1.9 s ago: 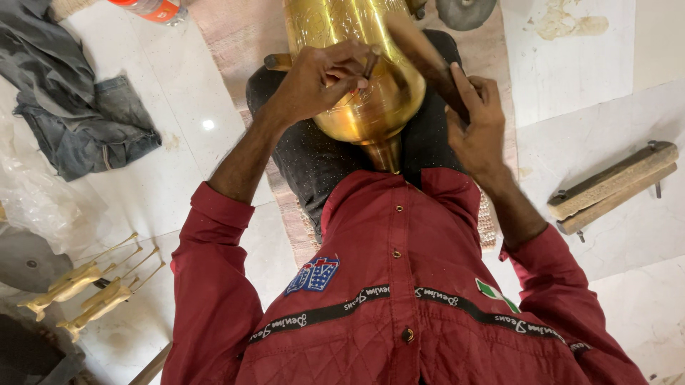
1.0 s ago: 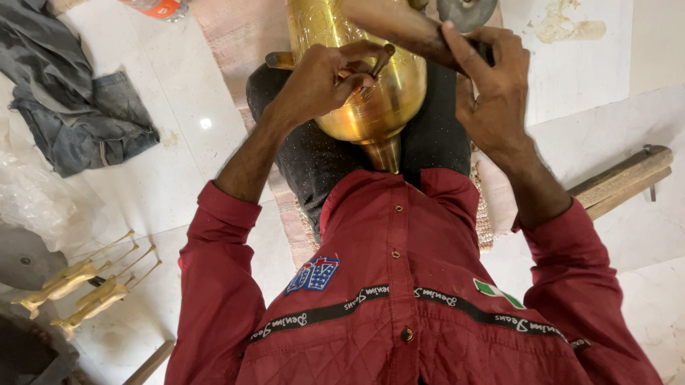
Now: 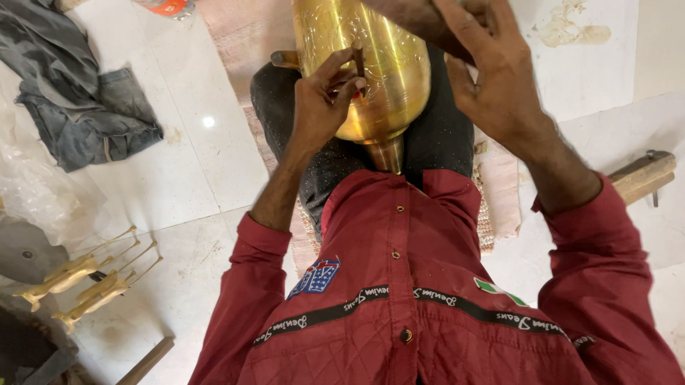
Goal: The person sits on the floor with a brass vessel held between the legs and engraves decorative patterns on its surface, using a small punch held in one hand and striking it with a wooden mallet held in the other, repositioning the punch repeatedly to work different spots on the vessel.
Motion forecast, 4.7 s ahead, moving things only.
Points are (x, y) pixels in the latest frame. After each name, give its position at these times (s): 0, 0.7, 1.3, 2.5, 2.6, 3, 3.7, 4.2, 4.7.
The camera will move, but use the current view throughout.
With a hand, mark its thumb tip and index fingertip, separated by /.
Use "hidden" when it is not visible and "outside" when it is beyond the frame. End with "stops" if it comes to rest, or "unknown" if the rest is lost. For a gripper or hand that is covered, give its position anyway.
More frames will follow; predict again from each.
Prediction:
small metal engraving punch: (360, 66) (395, 89) (396, 100) (389, 93) (386, 88) (363, 71) (371, 83) (351, 68) (367, 75)
flat wooden mallet stick: (426, 21) (472, 104) (474, 117) (446, 95) (489, 96) (431, 94) (418, 64) (416, 32) (419, 67)
left hand: (362, 80)/(357, 46) (377, 91)/(401, 78) (379, 97)/(400, 88) (375, 93)/(396, 83) (372, 93)/(390, 78) (358, 79)/(368, 66) (359, 87)/(373, 69) (358, 85)/(351, 55) (361, 84)/(373, 61)
right hand: (469, 58)/(434, 13) (462, 131)/(469, 99) (463, 136)/(491, 114) (468, 139)/(476, 103) (468, 133)/(481, 99) (459, 135)/(459, 92) (471, 86)/(462, 55) (467, 52)/(428, 19) (461, 101)/(447, 57)

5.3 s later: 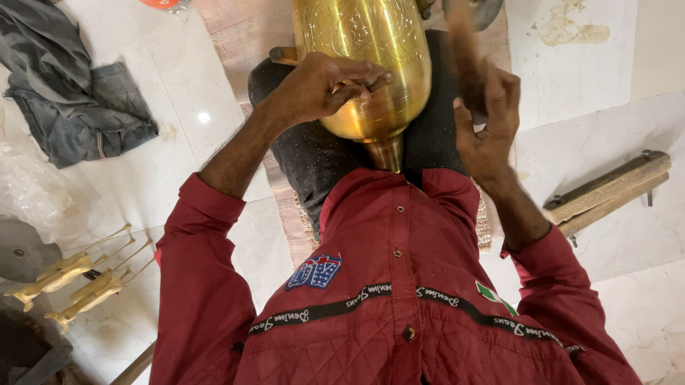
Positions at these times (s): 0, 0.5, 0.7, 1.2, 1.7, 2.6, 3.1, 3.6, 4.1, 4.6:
small metal engraving punch: (377, 84) (371, 79) (369, 73) (266, 32) (268, 81) (282, 80) (407, 58) (414, 71) (414, 78) (414, 94)
flat wooden mallet stick: (469, 66) (416, 64) (421, 63) (429, 79) (458, 41) (453, 71) (430, 109) (437, 107) (498, 92) (454, 114)
left hand: (364, 89)/(381, 68) (359, 88)/(373, 65) (357, 86)/(369, 58) (284, 32)/(270, 13) (249, 63)/(258, 52) (297, 67)/(300, 65) (393, 74)/(410, 49) (394, 84)/(418, 59) (394, 85)/(416, 69) (392, 95)/(414, 86)
right hand: (462, 102)/(477, 64) (467, 98)/(467, 58) (464, 94)/(460, 54) (450, 114)/(451, 66) (420, 67)/(427, 54) (435, 78)/(435, 75) (440, 151)/(453, 112) (450, 149)/(460, 107) (456, 135)/(485, 103) (454, 146)/(483, 118)

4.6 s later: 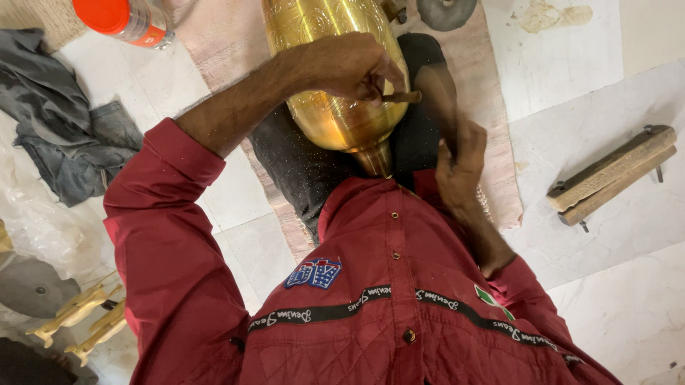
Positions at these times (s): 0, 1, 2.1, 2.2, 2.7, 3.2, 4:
small metal engraving punch: (399, 97) (397, 98) (390, 74) (383, 66) (380, 61) (351, 59) (327, 73)
flat wooden mallet stick: (443, 112) (432, 114) (490, 69) (487, 54) (441, 39) (442, 15) (392, 13)
left hand: (378, 101)/(399, 90) (376, 100)/(400, 90) (374, 86)/(390, 67) (370, 81)/(385, 59) (368, 78)/(380, 52) (352, 78)/(350, 52) (342, 81)/(325, 66)
right hand: (447, 144)/(472, 113) (436, 152)/(448, 112) (470, 112)/(495, 71) (476, 95)/(505, 51) (462, 75)/(468, 33) (449, 33)/(425, 7) (455, 19)/(412, 1)

